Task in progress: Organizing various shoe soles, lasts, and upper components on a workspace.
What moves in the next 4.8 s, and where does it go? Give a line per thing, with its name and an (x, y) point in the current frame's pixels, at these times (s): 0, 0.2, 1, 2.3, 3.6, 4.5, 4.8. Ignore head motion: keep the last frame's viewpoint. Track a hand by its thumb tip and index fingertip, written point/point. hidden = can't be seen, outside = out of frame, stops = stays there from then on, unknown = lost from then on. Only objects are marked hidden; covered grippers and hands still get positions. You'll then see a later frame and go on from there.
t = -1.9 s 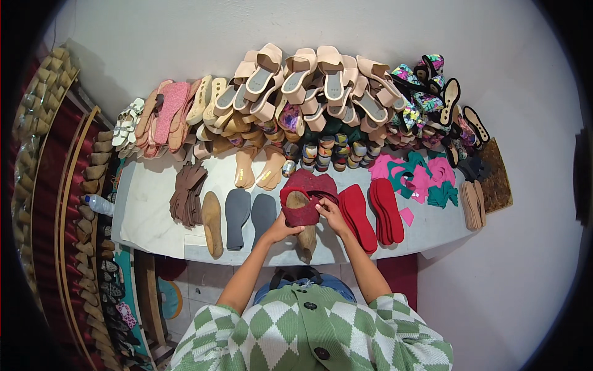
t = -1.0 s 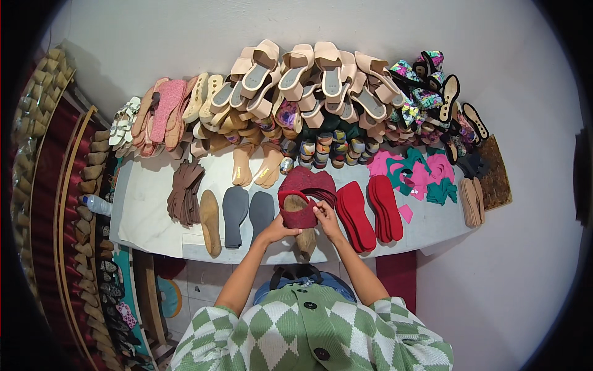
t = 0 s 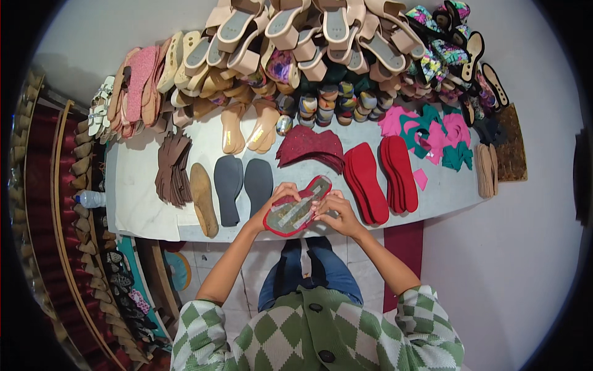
shoe last with red insole and maroon upper: (297, 209) (300, 206) (304, 199) (306, 180) (300, 178) (327, 176) (326, 179)
left hand: (296, 222)/(299, 200) (301, 218)/(300, 190) (301, 213)/(298, 192) (306, 190)/(297, 161) (301, 189)/(294, 157) (322, 185)/(311, 158) (319, 188)/(312, 162)
right hand: (317, 219)/(321, 217) (317, 219)/(321, 216) (323, 210)/(329, 206) (320, 200)/(326, 196) (314, 205)/(305, 169) (328, 188)/(332, 161) (336, 178)/(335, 160)

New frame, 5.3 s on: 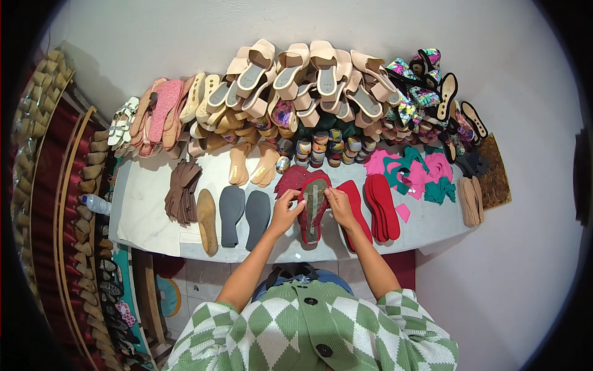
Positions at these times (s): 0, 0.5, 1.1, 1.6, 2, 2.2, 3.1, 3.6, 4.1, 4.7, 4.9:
shoe last with red insole and maroon upper: (313, 210) (316, 208) (306, 218) (304, 214) (304, 214) (305, 214) (306, 233) (309, 238) (308, 240) (311, 241) (313, 243)
gray outsole: (231, 213) (231, 213) (231, 213) (231, 213) (231, 213) (232, 210) (303, 202) (307, 204) (306, 206) (309, 205) (312, 208)
left hand: (305, 203)/(302, 197) (308, 203)/(306, 190) (303, 239)/(295, 222) (298, 228)/(296, 220) (275, 223)/(273, 218) (233, 224)/(220, 215) (305, 215)/(298, 203) (303, 215)/(296, 199) (306, 207)/(294, 193) (300, 191)/(294, 187) (301, 191)/(301, 187)
right hand: (326, 192)/(326, 195) (327, 193)/(321, 193) (314, 196)/(315, 206) (307, 217)/(317, 208) (307, 218)/(318, 202) (309, 218)/(319, 202) (310, 219)/(319, 204) (317, 213)/(319, 203) (315, 193)/(320, 190) stops

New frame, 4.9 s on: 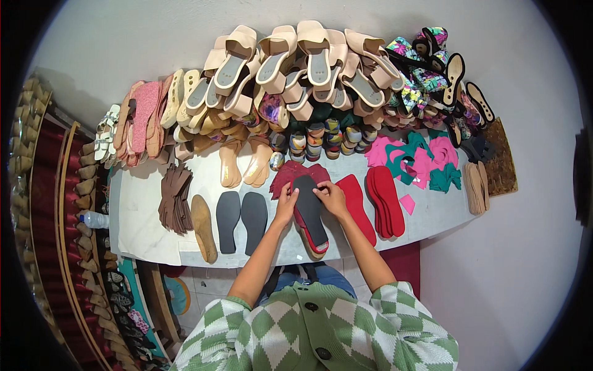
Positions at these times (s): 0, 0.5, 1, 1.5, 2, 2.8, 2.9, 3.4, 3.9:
shoe last with red insole and maroon upper: (313, 243) (304, 251) (306, 252) (301, 250) (290, 230) stops
gray outsole: (309, 208) (303, 214) (304, 214) (297, 214) (287, 218) (282, 220) stops
left hand: (296, 190)/(296, 184) (292, 195)/(294, 186) (292, 192)/(295, 185) (285, 194)/(284, 187) (267, 215)/(261, 211) (266, 215)/(259, 201) stops
right hand: (315, 192)/(320, 188) (312, 198)/(318, 193) (313, 200)/(318, 193) (308, 230)/(317, 211) (309, 242)/(307, 218) (305, 239)/(304, 216) (305, 239)/(303, 217) (306, 239)/(305, 218) (301, 226)/(303, 213)

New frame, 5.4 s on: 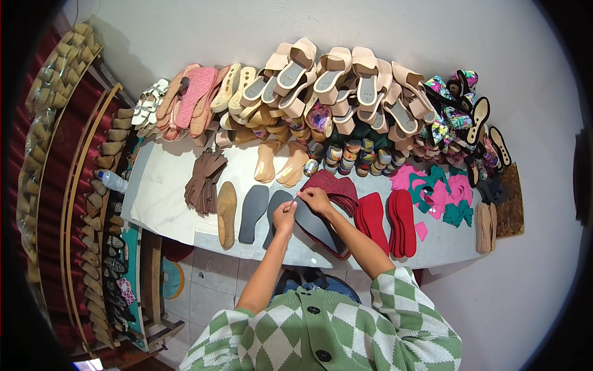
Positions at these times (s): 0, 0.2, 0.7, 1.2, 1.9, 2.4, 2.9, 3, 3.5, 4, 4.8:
right hand: (298, 193)/(304, 198) (303, 190)/(307, 198) (305, 189)/(310, 197) (305, 195)/(309, 200) (317, 231)/(317, 220) (328, 237)/(332, 225) (336, 240)/(345, 232) (338, 243)/(346, 234) (337, 248)/(346, 235) (334, 249)/(344, 237) (340, 242)/(346, 241)

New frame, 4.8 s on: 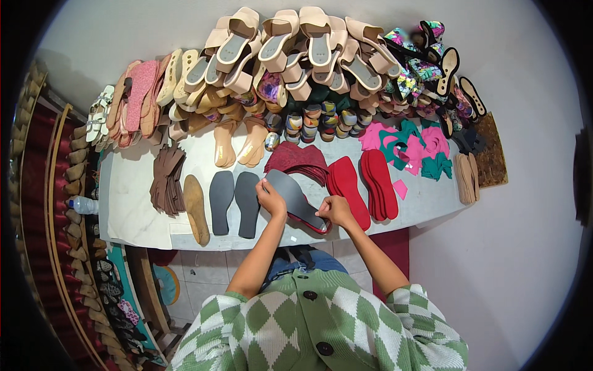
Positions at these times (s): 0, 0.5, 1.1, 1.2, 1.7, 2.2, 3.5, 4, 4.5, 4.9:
left hand: (264, 180)/(264, 180) (270, 176)/(270, 177) (291, 186)/(274, 172) (293, 187)/(275, 171) (289, 189)/(272, 172) (290, 188)/(273, 171) (305, 210)/(287, 176) (300, 214)/(284, 185) (300, 215)/(283, 186) (298, 218)/(275, 196)
right hand: (317, 214)/(323, 212) (314, 212)/(320, 208) (308, 213)/(316, 203) (308, 212)/(316, 201) (305, 213)/(309, 205) (304, 211)/(307, 206) (316, 217)/(306, 187) (320, 217)/(308, 194) (317, 202)/(316, 189) (295, 155)/(292, 146)

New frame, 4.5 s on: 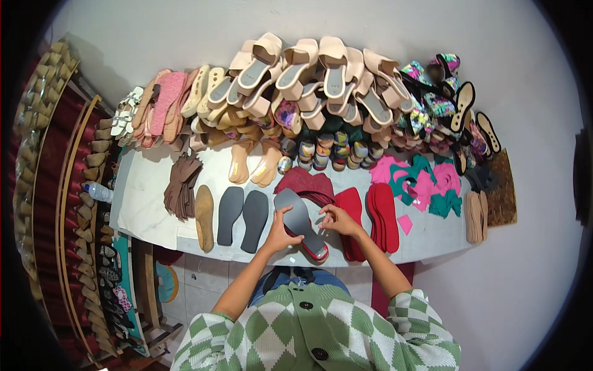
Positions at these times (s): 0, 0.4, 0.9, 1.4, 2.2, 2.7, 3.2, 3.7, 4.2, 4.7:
shoe last with red insole and maroon upper: (309, 249) (308, 245) (301, 243) (296, 237) (294, 235) (290, 234) (295, 231) (293, 232) (291, 232) (289, 228)
gray outsole: (297, 219) (291, 223) (282, 227) (280, 221) (289, 209) (285, 210) stops
patterned block heel: (284, 165) (284, 165) (283, 165) (290, 164) (320, 246) (314, 240) (324, 237) (312, 239) stops
left hand: (302, 238)/(289, 208) (300, 240)/(280, 216) (294, 240)/(270, 221) (288, 234)/(267, 214) (289, 226)/(287, 203) (288, 228)/(284, 205) (291, 226)/(281, 205) (291, 227)/(281, 206) (299, 232)/(280, 206) (298, 233)/(280, 206)
right hand: (320, 227)/(321, 215) (305, 180)/(303, 171) (282, 174)/(284, 157) (288, 177)/(290, 156) (315, 249)/(319, 243) (320, 237)/(316, 231) (331, 230)/(322, 221) (308, 245)/(317, 228) stops

